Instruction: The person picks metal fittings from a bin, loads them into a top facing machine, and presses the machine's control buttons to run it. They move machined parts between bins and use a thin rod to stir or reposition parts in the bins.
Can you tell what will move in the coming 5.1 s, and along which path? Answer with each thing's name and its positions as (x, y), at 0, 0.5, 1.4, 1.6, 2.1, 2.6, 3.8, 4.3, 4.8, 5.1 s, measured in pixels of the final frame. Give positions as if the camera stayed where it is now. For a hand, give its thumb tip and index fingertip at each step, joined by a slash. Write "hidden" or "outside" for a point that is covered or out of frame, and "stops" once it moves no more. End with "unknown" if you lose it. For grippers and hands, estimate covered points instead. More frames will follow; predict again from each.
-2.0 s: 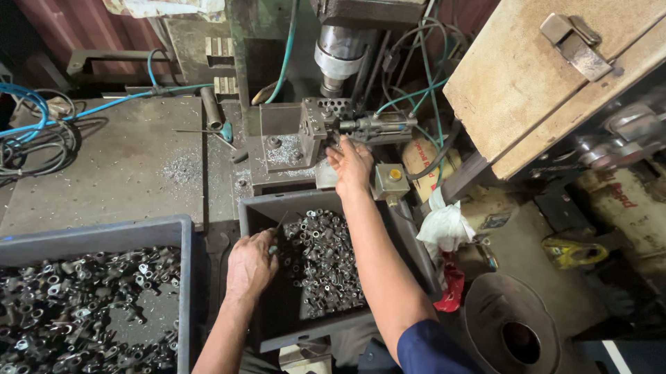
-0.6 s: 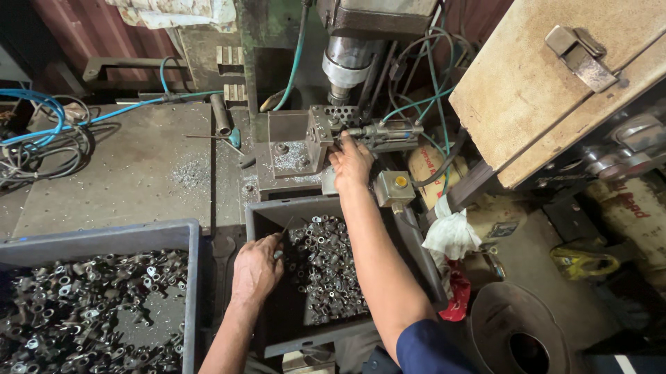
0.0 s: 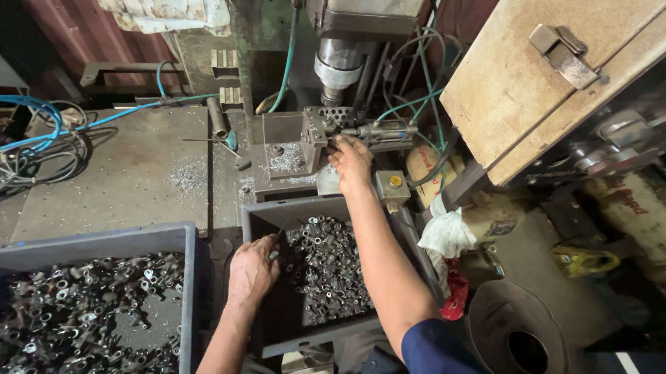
thin metal rod with teal handle: (279, 233) (279, 233) (278, 233) (276, 233) (274, 231) (273, 229) (268, 236) (271, 235) (246, 236) (179, 237)
left hand: (274, 259)/(276, 236) (274, 258)/(276, 236) (274, 252)/(275, 232) (275, 255)/(275, 236) (273, 252)/(272, 234) (272, 252)/(270, 234) (268, 255)/(266, 235) (265, 257)/(269, 240) (242, 265)/(247, 240) (177, 260)/(180, 237)
right hand: (338, 138)/(340, 137) (362, 168)/(368, 153) (388, 218)/(401, 191) (377, 276)/(386, 249) (359, 287)/(362, 266) (356, 289)/(360, 271) stops

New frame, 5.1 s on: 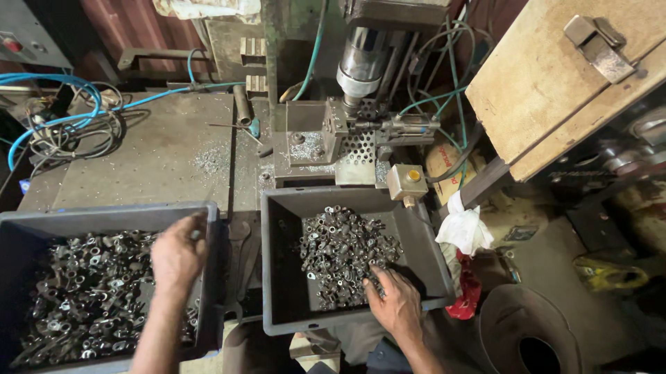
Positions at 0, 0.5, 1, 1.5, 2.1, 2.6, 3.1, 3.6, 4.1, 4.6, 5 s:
thin metal rod with teal handle: (202, 216) (163, 218) (169, 220) (163, 222) (150, 235) (154, 235) (158, 235) (156, 235) stops
left hand: (199, 238)/(203, 217) (175, 236)/(179, 234) (181, 241)/(181, 240) (178, 245)/(177, 242) (167, 252)/(165, 262) (169, 255)/(166, 264) (168, 257)/(166, 267) (167, 259)/(163, 265) (170, 254)/(163, 263) (172, 248)/(165, 263) (169, 255)/(164, 263)

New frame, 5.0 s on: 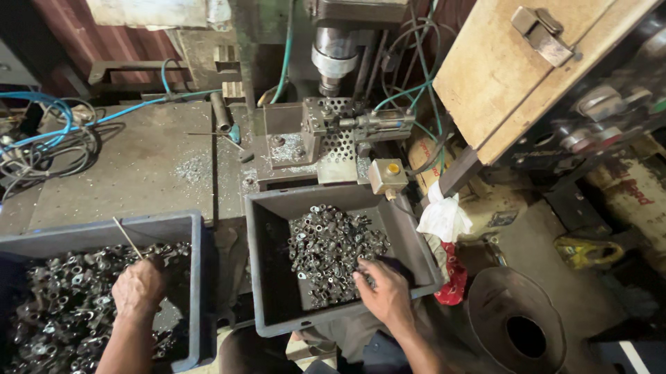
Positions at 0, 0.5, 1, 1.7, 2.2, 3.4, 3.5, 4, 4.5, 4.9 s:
thin metal rod with teal handle: (135, 248) (173, 252) (318, 269) (308, 172) (332, 120) (287, 228) (287, 228) (288, 225) (273, 214) (173, 218)
small metal fitting: hidden hidden (334, 271) (401, 257) (391, 259) (334, 132) (333, 131) (330, 123) stops
left hand: (155, 267)/(151, 276) (185, 268)/(178, 254) (325, 308)/(333, 285) (303, 186)/(299, 182) (318, 133)/(314, 147) (284, 245)/(285, 229) (284, 242)/(285, 230) (284, 237)/(284, 228) (270, 230)/(270, 218) (168, 239)/(171, 234)
right hand: (357, 274)/(361, 260) (357, 268)/(358, 255) (336, 269)/(327, 259) (405, 260)/(404, 250) (393, 266)/(393, 258) (341, 133)/(342, 133) (339, 132)/(338, 131) (377, 168)/(384, 153) (388, 206)/(400, 183) (397, 256)/(404, 242)

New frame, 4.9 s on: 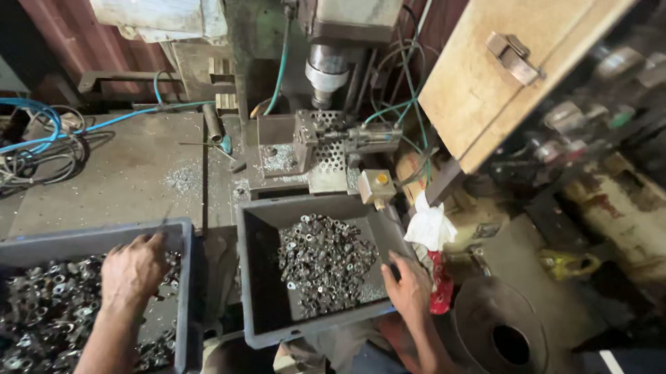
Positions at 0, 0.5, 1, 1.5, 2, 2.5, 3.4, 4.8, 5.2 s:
thin metal rod with teal handle: (161, 228) (125, 262) (120, 258) (283, 275) (326, 255) (281, 275) (281, 252) (283, 198) (312, 140)
small metal fitting: hidden hidden hidden (295, 282) (336, 270) (414, 245) (401, 241) (385, 246) (383, 248)
left hand: (155, 248)/(159, 243) (145, 289)/(146, 298) (148, 279)/(140, 289) (277, 302)/(275, 271) (320, 312)/(324, 264) (280, 299)/(282, 272) (276, 267)/(281, 249) (278, 214)/(283, 202) (303, 146)/(297, 151)
right hand: (385, 265)/(392, 251) (390, 272)/(394, 261) (387, 268)/(392, 256) (309, 282)/(303, 266) (339, 279)/(339, 268) (413, 253)/(417, 242) (406, 253)/(409, 245) (392, 255)/(394, 248) (391, 258)/(394, 251)

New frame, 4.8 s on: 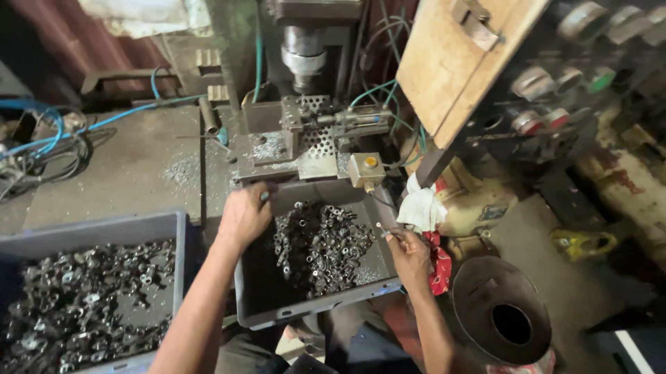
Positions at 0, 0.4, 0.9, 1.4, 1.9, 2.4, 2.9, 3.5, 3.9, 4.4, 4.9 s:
thin metal rod with teal handle: (274, 185) (298, 125) (306, 121) (273, 231) (273, 227) stops
small metal fitting: (382, 230) (380, 230) (381, 231) (379, 221) (316, 136) (319, 132) (318, 128) (318, 126) (314, 123) (308, 119) (308, 119)
left hand: (270, 201)/(274, 189) (289, 132)/(284, 137) (296, 139)/(295, 140) (265, 239)/(268, 226) (270, 246)/(273, 229) stops
right hand: (389, 238)/(391, 231) (387, 240)/(390, 234) (385, 241)/(387, 234) (389, 226)/(388, 220) (325, 138)/(328, 138) (329, 131)/(331, 134) (329, 128)/(333, 131) (330, 128)/(332, 130) (323, 125)/(324, 124) (359, 166)/(364, 156) (362, 180)/(372, 159)

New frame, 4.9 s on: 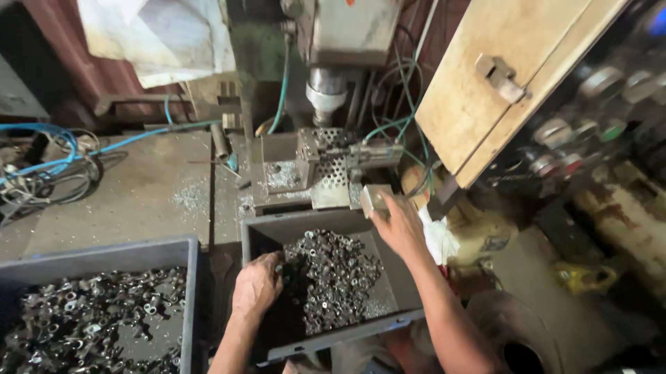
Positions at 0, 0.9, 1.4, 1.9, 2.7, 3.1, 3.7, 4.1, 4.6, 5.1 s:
thin metal rod with teal handle: (283, 255) (277, 253) (273, 255) (266, 252) (321, 83) (303, 67) (341, 24) (363, 17) (394, 3) hidden
left hand: (279, 273)/(281, 257) (272, 270)/(273, 260) (268, 271)/(267, 262) (268, 258)/(266, 251) (315, 90)/(310, 81) (298, 72)/(298, 57) (328, 37)/(326, 25) (353, 25)/(350, 14) (373, 40)/(374, 28) (388, 32)/(391, 25)
right hand: (374, 212)/(383, 191) (378, 287)/(384, 273) (377, 290)/(383, 276) (375, 291)/(380, 279) (372, 290)/(377, 277) (370, 289)/(375, 276) (366, 285)/(372, 272) stops

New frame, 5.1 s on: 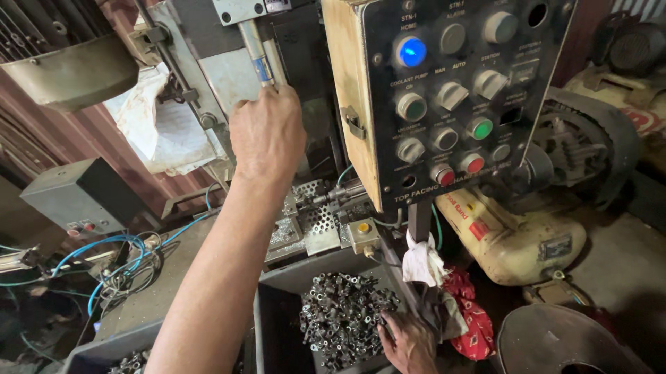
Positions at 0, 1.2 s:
left hand: (279, 112)/(282, 106) (236, 162)/(236, 146)

